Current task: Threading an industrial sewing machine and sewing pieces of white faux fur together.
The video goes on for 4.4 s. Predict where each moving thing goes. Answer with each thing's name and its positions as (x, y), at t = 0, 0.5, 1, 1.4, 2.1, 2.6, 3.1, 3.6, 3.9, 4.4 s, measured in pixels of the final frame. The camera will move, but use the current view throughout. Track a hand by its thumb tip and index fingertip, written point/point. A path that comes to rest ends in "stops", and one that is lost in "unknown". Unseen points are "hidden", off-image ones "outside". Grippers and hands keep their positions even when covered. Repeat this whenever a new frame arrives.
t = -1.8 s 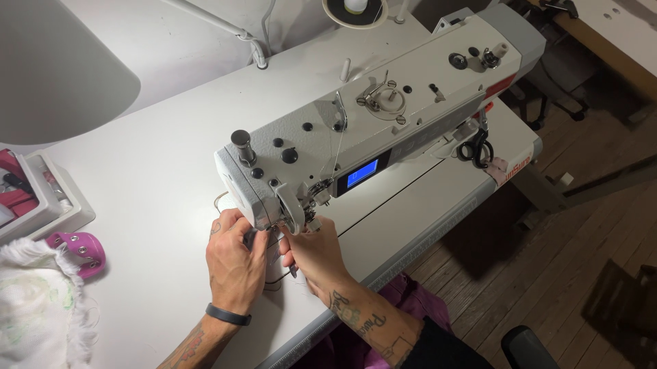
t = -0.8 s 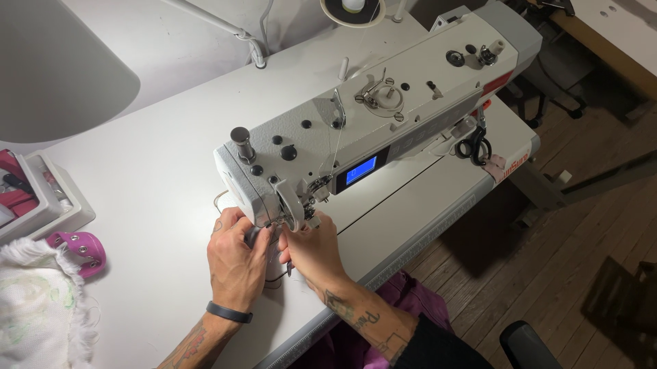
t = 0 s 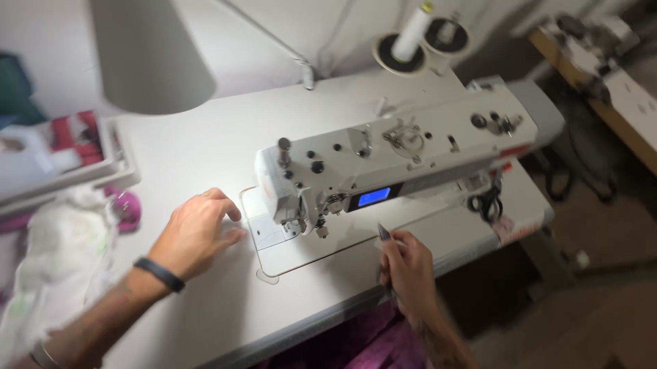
white sewing thread: hidden hidden hidden hidden hidden (291, 287) (312, 296) (307, 313) hidden hidden
left hand: (243, 237)/(235, 226) (266, 259)/(236, 228) (267, 262)/(268, 263) (266, 261)/(266, 270) (254, 274)/(255, 283) (286, 331)/(281, 338) (328, 341)/(329, 342) (269, 277)/(269, 262) (270, 311)/(265, 305) (277, 277)/(276, 261)
right hand: (385, 244)/(380, 242) (416, 256)/(411, 254) (330, 259)/(334, 230) (286, 243)/(293, 239) (332, 245)/(336, 227) (310, 243)/(312, 229) (299, 258)/(306, 247) (331, 290)/(329, 287) (286, 253)/(298, 227) (322, 240)/(322, 239)

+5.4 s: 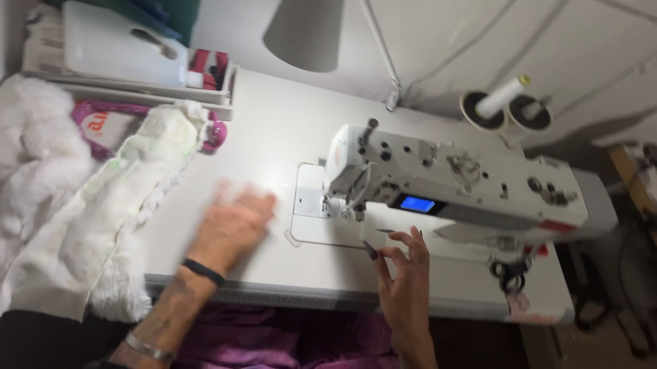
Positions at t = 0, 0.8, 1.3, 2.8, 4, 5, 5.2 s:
long white faux fur strip: (108, 213) (108, 213) (108, 213) (122, 208) (286, 332) (242, 321) (240, 327)
white sewing thread: hidden (285, 192) (296, 178) hidden hidden hidden hidden
left hand: (269, 215)/(267, 204) (322, 269)/(343, 246) (276, 199)/(283, 179) (73, 260)/(40, 249) (272, 348)/(275, 320) (281, 325)/(278, 327) (286, 337)/(285, 330)
right hand: (371, 254)/(373, 253) (344, 235)/(329, 217) (337, 219)/(321, 200) (190, 256)/(181, 258) (319, 356)/(331, 322) (327, 368)/(341, 335) (285, 367)/(301, 350)

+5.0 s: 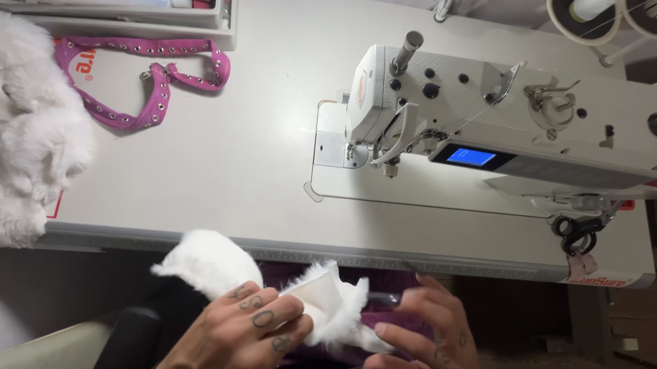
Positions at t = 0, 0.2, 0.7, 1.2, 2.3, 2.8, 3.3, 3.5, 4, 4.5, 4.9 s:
long white faux fur strip: (267, 297) (266, 303) (277, 323) (264, 308) (305, 316) (287, 303) (282, 301) (287, 319) (283, 320) (280, 316) (298, 324)
left hand: (304, 320)/(299, 324) (310, 334)/(308, 328) (298, 346)/(294, 332) (299, 350)/(305, 346) (294, 315)/(296, 301) (287, 324)/(294, 310) (290, 334)/(298, 313) (296, 341)/(299, 325) (297, 342)/(305, 326) (299, 348)/(310, 332) (310, 337)/(312, 332)
right hand: (360, 366)/(377, 332) (310, 361)/(328, 347) (333, 344)/(338, 332) (339, 342)/(336, 321) (362, 299)/(356, 282) (355, 326)/(353, 302) (305, 347)/(297, 327) (313, 339)/(306, 328) (330, 352)/(329, 338) (344, 346)/(334, 327) (370, 357)/(363, 341)

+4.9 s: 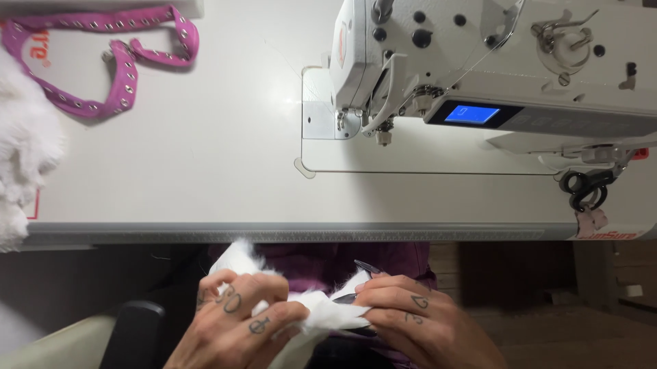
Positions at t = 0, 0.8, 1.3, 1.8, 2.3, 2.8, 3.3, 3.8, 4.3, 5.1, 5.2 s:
long white faux fur strip: (293, 307) (290, 293) (295, 297) (303, 302) (297, 299) (313, 311) (331, 329) (331, 330) (249, 206) (254, 180) (193, 168)
left hand: (301, 322)/(303, 317) (309, 302)/(324, 299) (312, 321)/(321, 307) (321, 328)/(334, 321) (322, 325)/(330, 320) (321, 336)/(330, 332) (313, 341)/(313, 334) (288, 335)/(308, 317) (199, 105)/(212, 113) (214, 165)/(213, 143) (134, 171)/(127, 147)
right hand: (365, 340)/(357, 323) (339, 318)/(323, 302) (343, 332)/(332, 315) (355, 344)/(362, 334) (359, 347)/(345, 337) outside/(374, 341) (359, 347)/(360, 325) (379, 344)/(384, 329) (351, 244)/(357, 220) (328, 231)/(327, 191) (308, 222)/(305, 188)

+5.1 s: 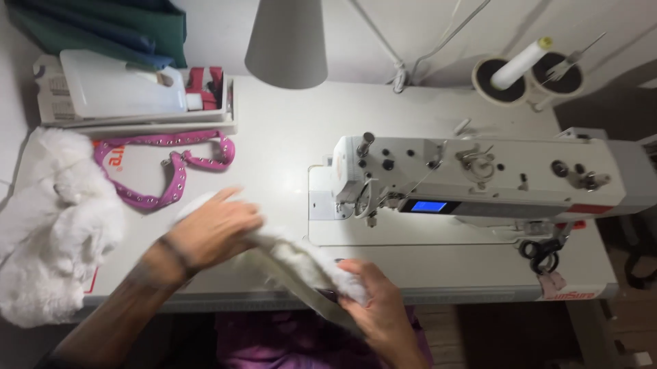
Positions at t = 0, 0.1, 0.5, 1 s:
long white faux fur strip: (282, 258) (246, 254) (241, 267) (310, 251)
left hand: (250, 245)/(251, 228) (202, 255)/(201, 239) (169, 241)/(182, 226) (290, 170)/(299, 161)
right hand: (340, 301)/(338, 269) (326, 295)/(325, 270) (349, 309)/(347, 305) (335, 336)/(350, 304)

